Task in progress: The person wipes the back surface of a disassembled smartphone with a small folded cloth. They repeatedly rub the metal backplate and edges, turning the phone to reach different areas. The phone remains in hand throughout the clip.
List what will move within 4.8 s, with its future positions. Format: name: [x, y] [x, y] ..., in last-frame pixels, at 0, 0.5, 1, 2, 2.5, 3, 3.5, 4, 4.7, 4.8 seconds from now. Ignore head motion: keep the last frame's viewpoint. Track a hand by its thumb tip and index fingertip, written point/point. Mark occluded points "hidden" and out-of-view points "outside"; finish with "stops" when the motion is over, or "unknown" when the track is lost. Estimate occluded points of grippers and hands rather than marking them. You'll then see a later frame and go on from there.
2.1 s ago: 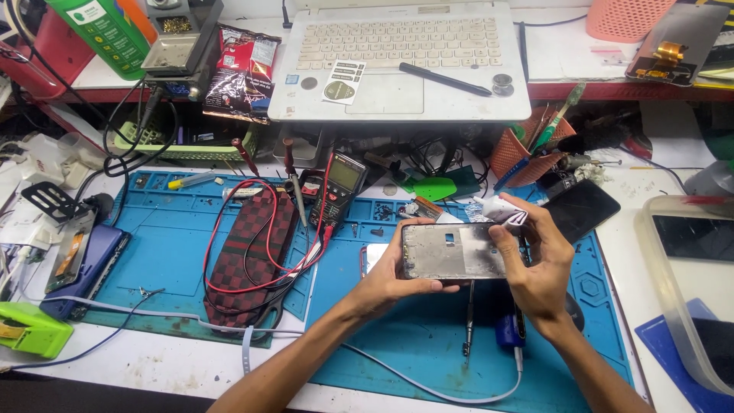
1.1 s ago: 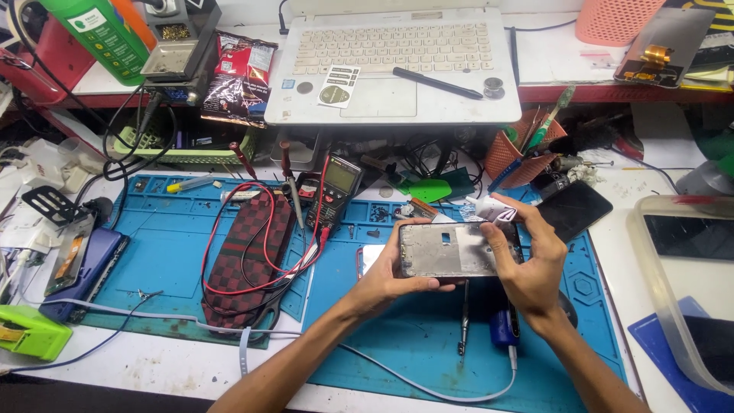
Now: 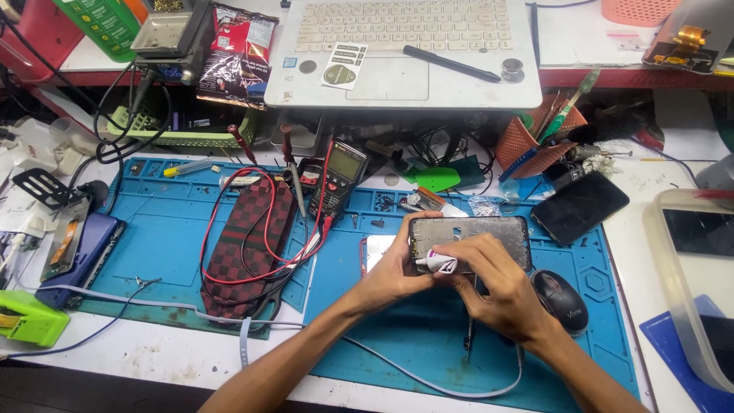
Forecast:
disassembled smartphone frame: [469, 245] [469, 246] [469, 246] [470, 246] [467, 249] [465, 250] [448, 238] [435, 253] [444, 272] [444, 272]
small white folded glue tube: [439, 263] [438, 264] [438, 267] [438, 267] [436, 270] [434, 271] [444, 272] [467, 236] [457, 235] [456, 235]
left hand: [439, 281]/[440, 218] [440, 279]/[440, 217] [440, 281]/[440, 218] [396, 284]/[439, 216] [402, 236]/[439, 215] [394, 215]/[442, 218] [411, 232]/[429, 217] [403, 245]/[435, 220] [421, 250]/[456, 241] [421, 248]/[456, 240]
right hand: [443, 279]/[438, 251] [442, 280]/[437, 252] [444, 281]/[435, 257] [443, 283]/[435, 256] [441, 284]/[433, 259] [442, 286]/[431, 261] [446, 285]/[434, 261] [461, 250]/[467, 223] [457, 248]/[459, 225] [455, 249]/[458, 225]

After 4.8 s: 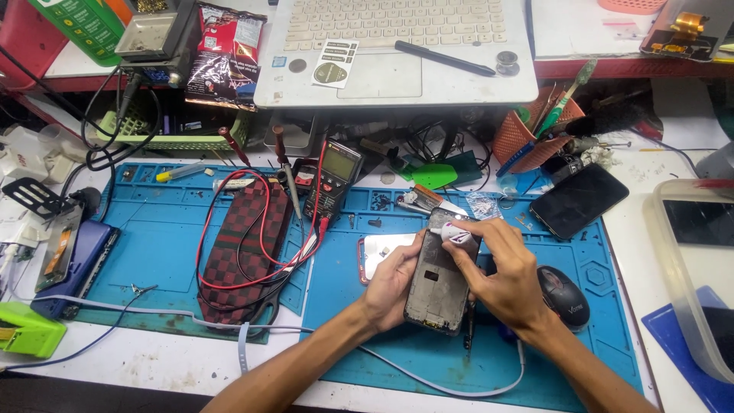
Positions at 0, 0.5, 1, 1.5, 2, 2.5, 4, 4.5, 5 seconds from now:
right hand: [454, 247]/[455, 222] [451, 247]/[453, 223] [449, 247]/[451, 227] [452, 247]/[453, 227] [449, 248]/[451, 229] [447, 251]/[448, 232] stops

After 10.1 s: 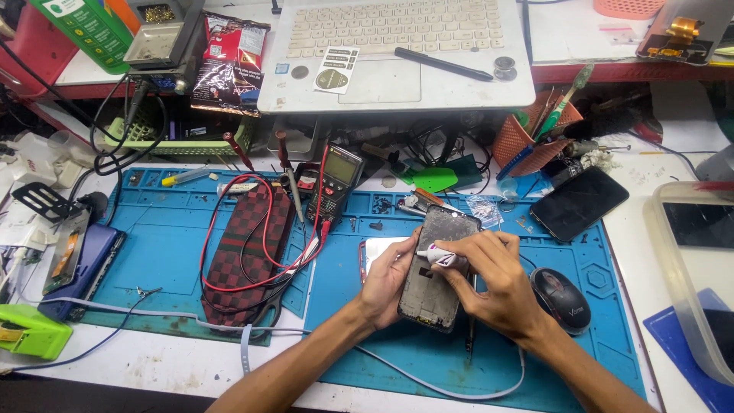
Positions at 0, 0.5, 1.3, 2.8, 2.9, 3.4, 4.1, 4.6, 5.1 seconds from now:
small white folded glue tube: [439, 256] [437, 259] [435, 261] [429, 271] [429, 272] [430, 271] [428, 272] [424, 280] [423, 282]
right hand: [439, 266]/[439, 249] [438, 268]/[435, 250] [435, 270]/[434, 254] [433, 286]/[427, 264] [434, 287]/[427, 264] [435, 285]/[428, 261] [434, 287]/[427, 263] [430, 293]/[423, 271] [430, 293]/[423, 273]

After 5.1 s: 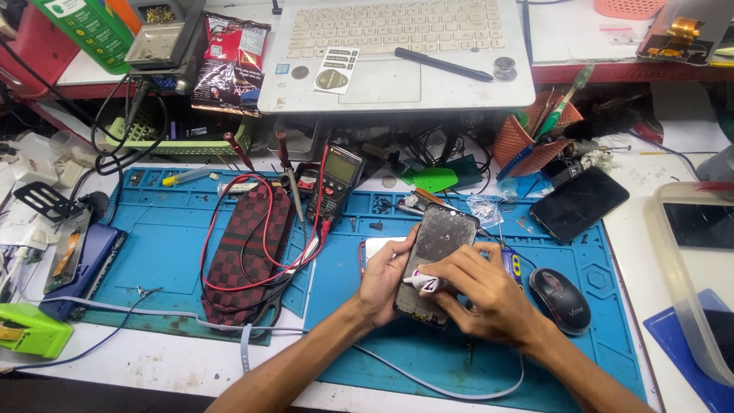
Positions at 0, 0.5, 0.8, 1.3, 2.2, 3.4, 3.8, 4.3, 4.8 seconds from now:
disassembled smartphone frame: [436, 266] [435, 266] [435, 265] [435, 266] [437, 264] [435, 268] [450, 275] [455, 285] [455, 287]
small white folded glue tube: [423, 282] [419, 290] [418, 293] [418, 292] [414, 301] [470, 234] [475, 231] [475, 234] [469, 237]
left hand: [410, 238]/[442, 231] [411, 238]/[440, 228] [411, 239]/[438, 225] [412, 239]/[439, 230] [411, 239]/[437, 225] [417, 239]/[452, 229] [425, 254]/[441, 224] [424, 268]/[440, 229] [424, 269]/[443, 227]
right hand: [430, 294]/[423, 274] [430, 299]/[419, 282] [428, 303]/[418, 283] [430, 303]/[417, 282] [420, 312]/[411, 292] [463, 245]/[476, 222] [464, 243]/[478, 218] [467, 240]/[474, 219] [465, 247]/[471, 228]

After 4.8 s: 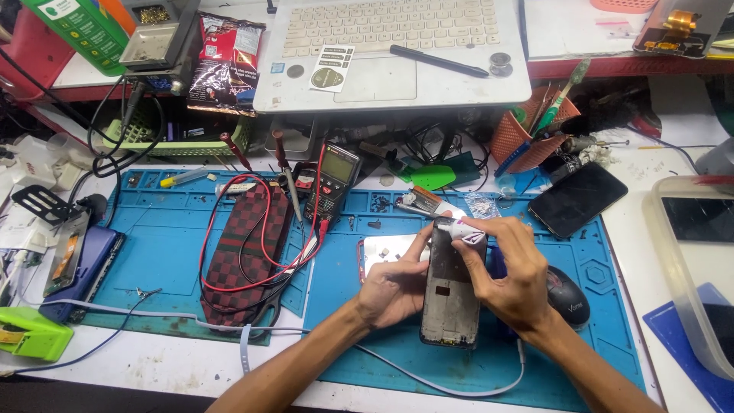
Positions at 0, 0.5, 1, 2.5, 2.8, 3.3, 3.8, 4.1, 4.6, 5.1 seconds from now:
disassembled smartphone frame: [453, 283] [454, 284] [455, 285] [454, 286] [454, 285] [453, 286] [454, 286] [454, 286] [456, 273] [453, 261]
small white folded glue tube: [466, 233] [466, 233] [468, 232] [470, 229] [471, 230] [470, 229] [471, 230] [492, 222] [474, 230] [448, 248]
left hand: [421, 266]/[441, 224] [422, 269]/[442, 226] [422, 271]/[442, 227] [423, 271]/[442, 228] [423, 272]/[441, 228] [424, 271]/[442, 228] [424, 270]/[442, 228] [434, 271]/[454, 219] [441, 290]/[449, 237] [456, 296]/[455, 224]
right hand: [462, 243]/[468, 224] [461, 244]/[467, 225] [464, 243]/[470, 223] [465, 242]/[472, 220] [464, 242]/[473, 220] [465, 242]/[474, 220] [464, 240]/[475, 221] [479, 230]/[495, 212] [465, 244]/[472, 218] [446, 261]/[447, 236]

